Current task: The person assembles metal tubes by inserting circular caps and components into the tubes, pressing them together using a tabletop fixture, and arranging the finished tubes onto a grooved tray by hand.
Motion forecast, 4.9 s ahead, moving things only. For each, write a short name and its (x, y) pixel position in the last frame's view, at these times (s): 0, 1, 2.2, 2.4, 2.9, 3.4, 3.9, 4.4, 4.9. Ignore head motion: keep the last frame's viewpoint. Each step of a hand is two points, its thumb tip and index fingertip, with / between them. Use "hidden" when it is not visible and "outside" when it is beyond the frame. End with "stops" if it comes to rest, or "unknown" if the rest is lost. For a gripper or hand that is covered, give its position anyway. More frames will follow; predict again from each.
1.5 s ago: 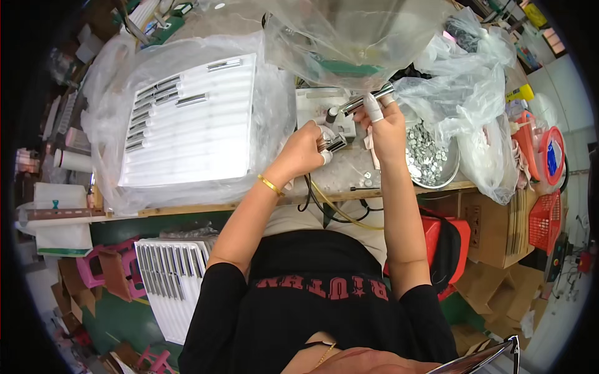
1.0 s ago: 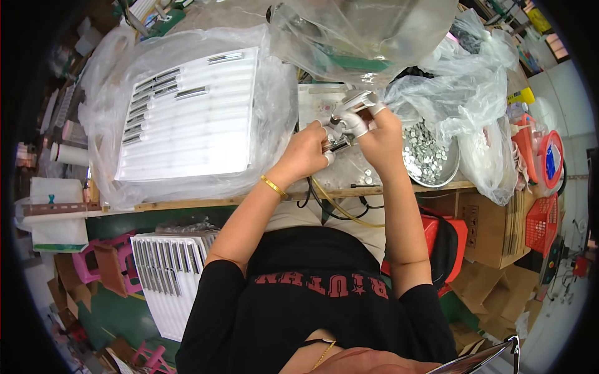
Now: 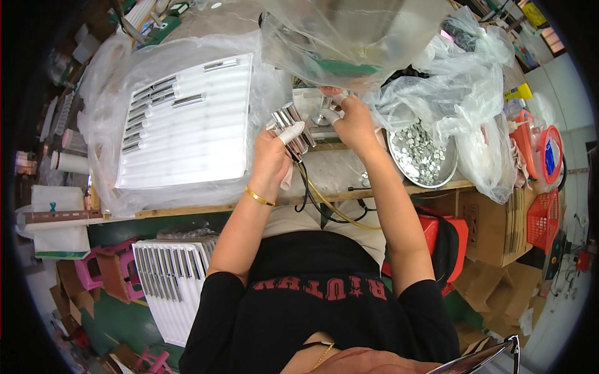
bunch of shiny metal tubes: (292, 131) (307, 110) (173, 205) (168, 274) (191, 290) (185, 294) hidden hidden hidden
shiny metal tube: hidden hidden (275, 159) (268, 162) (269, 170) (272, 187) (314, 170) (307, 177) (293, 177)
left hand: (299, 126)/(294, 115) (331, 114)/(312, 98) (166, 198)/(165, 191) (175, 274)/(170, 274) (206, 287)/(186, 289) (190, 293)/(172, 298) (307, 163)/(312, 155) (306, 168)/(309, 162) (290, 170)/(292, 161)
right hand: (324, 111)/(331, 99) (331, 137)/(333, 127) (289, 160)/(278, 155) (285, 161)/(278, 156) (287, 169)/(278, 163) (286, 187)/(284, 167) (328, 191)/(334, 171) (390, 78)/(390, 73) (410, 146)/(409, 141)

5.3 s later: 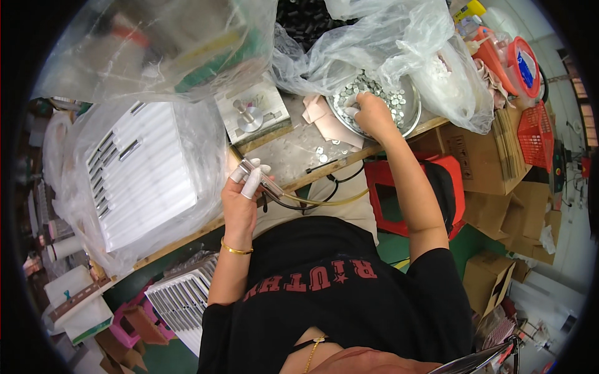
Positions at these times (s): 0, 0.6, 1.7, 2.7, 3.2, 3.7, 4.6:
shiny metal tube: (260, 178) (258, 180) (239, 186) (235, 149) (207, 119) (207, 120) (206, 124)
left hand: (256, 172)/(257, 161) (254, 175)/(254, 163) (235, 174)/(238, 163) (248, 140)/(242, 136) (224, 110)/(213, 124) (228, 81)/(225, 80) (232, 111)/(219, 102)
right hand: (350, 109)/(351, 103) (352, 111)/(350, 104) (313, 52)/(306, 49) (296, 64)/(287, 54) (282, 87)/(281, 76) (299, 108)/(296, 100) (291, 112)/(288, 100)

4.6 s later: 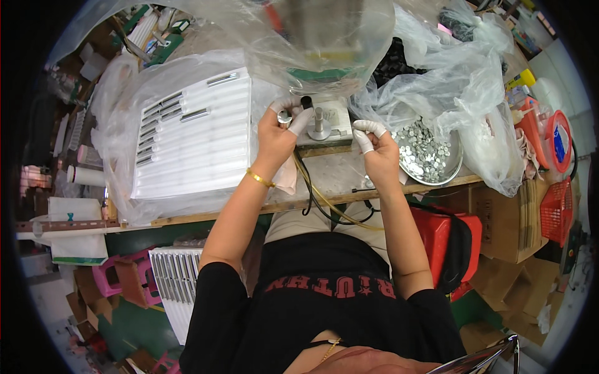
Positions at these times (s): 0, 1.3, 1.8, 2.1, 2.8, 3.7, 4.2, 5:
shiny metal tube: (285, 117) (309, 116) (298, 130) (364, 118) (374, 110) (356, 105) (327, 110) (324, 121)
black plastic insert: (306, 103) (309, 115) (310, 120) (310, 120) (310, 120) (310, 120) hidden hidden
left hand: (311, 115)/(302, 104) (325, 121)/(316, 108) (312, 120)/(316, 118) (322, 143)/(294, 119) (331, 117)/(328, 105) (333, 146)/(321, 125) (332, 134)/(316, 119) (338, 132)/(315, 115)
right hand: (357, 134)/(358, 124) (328, 116)/(322, 107) (311, 158)/(311, 140) (350, 127)/(355, 112) (363, 120)/(366, 108) (345, 114)/(349, 102) (339, 138)/(344, 113) (385, 83)/(385, 76)

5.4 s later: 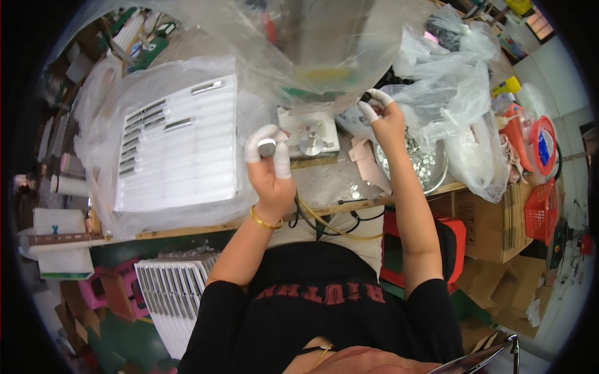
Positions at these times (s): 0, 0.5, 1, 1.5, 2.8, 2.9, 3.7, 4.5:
shiny metal tube: (268, 148) (298, 152) (273, 161) hidden (260, 128) (259, 129) hidden hidden
shiny metal tube: (179, 123) (179, 123) (179, 123) (185, 123) (285, 112) (286, 111) (330, 117) (311, 121)
black plastic insert: (367, 97) (315, 128) (314, 132) (314, 132) (314, 132) (314, 132) (314, 132) hidden
left hand: (288, 145)/(274, 129) (308, 153)/(303, 139) (291, 152)/(286, 142) (194, 136)/(199, 120) (290, 118)/(282, 106) (289, 119)/(281, 107) (319, 155)/(300, 151) (320, 137)/(301, 136)
right hand: (360, 105)/(364, 92) (313, 136)/(311, 118) (401, 161)/(395, 154) (401, 157)/(402, 151) (320, 124)/(320, 115) (322, 124)/(323, 115) (320, 131)/(325, 118) (351, 139)/(357, 123)

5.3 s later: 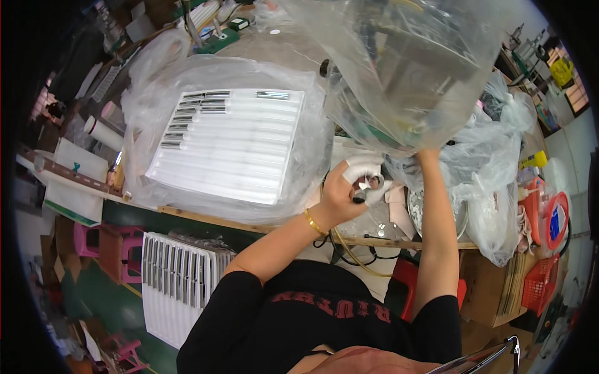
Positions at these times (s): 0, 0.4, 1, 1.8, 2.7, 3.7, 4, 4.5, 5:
shiny metal tube: (359, 195) hidden hidden (299, 179) (288, 193) (293, 195) (307, 193) (316, 178) hidden
shiny metal tube: (363, 184) hidden hidden (306, 169) (294, 184) (299, 186) (315, 186) (324, 173) (327, 173)
shiny metal tube: (272, 94) (265, 94) (271, 87) (320, 159) (306, 173) (313, 177) (327, 175) (339, 171) (389, 156)
black plastic insert: hidden (386, 178) (375, 158) (363, 165) stops
left hand: (375, 180)/(371, 165) (260, 96)/(264, 89) (262, 96)/(264, 89) (319, 159)/(311, 147) (302, 170)/(297, 164) (314, 176)/(308, 168) (329, 178)/(322, 165) (346, 174)/(339, 161) (347, 185)/(344, 181)
right hand: (411, 134)/(415, 129) (386, 182)/(387, 171) (369, 167)/(378, 149) (366, 175)/(374, 160) (413, 204)/(416, 199) (404, 189)/(406, 182) (365, 162)/(367, 154) (359, 185)/(364, 166) (369, 165)/(376, 157)

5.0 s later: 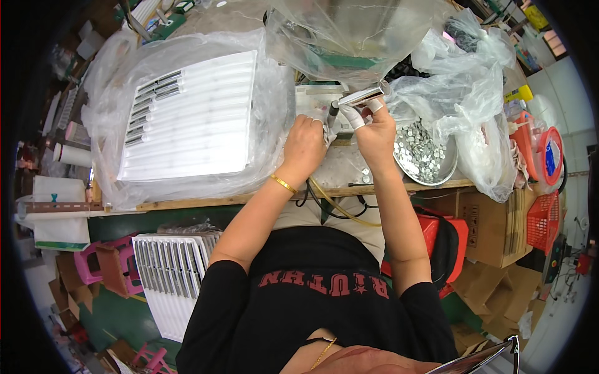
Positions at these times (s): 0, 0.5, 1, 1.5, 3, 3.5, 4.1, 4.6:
shiny metal tube: (362, 94) (337, 111) (336, 96) hidden hidden hidden hidden hidden
left hand: (323, 137)/(319, 132) (326, 140)/(321, 129) (320, 127)/(309, 117) (375, 121)/(365, 101) (149, 315)/(150, 309) (136, 158)/(136, 135) (131, 142)/(138, 129) (125, 150)/(129, 143)
right hand: (342, 109)/(349, 99) (334, 126)/(338, 111) (332, 110)/(336, 93) (325, 126)/(326, 115) (356, 131)/(355, 115) (359, 147)/(359, 128) (410, 82)/(411, 75) (387, 76)/(389, 67)

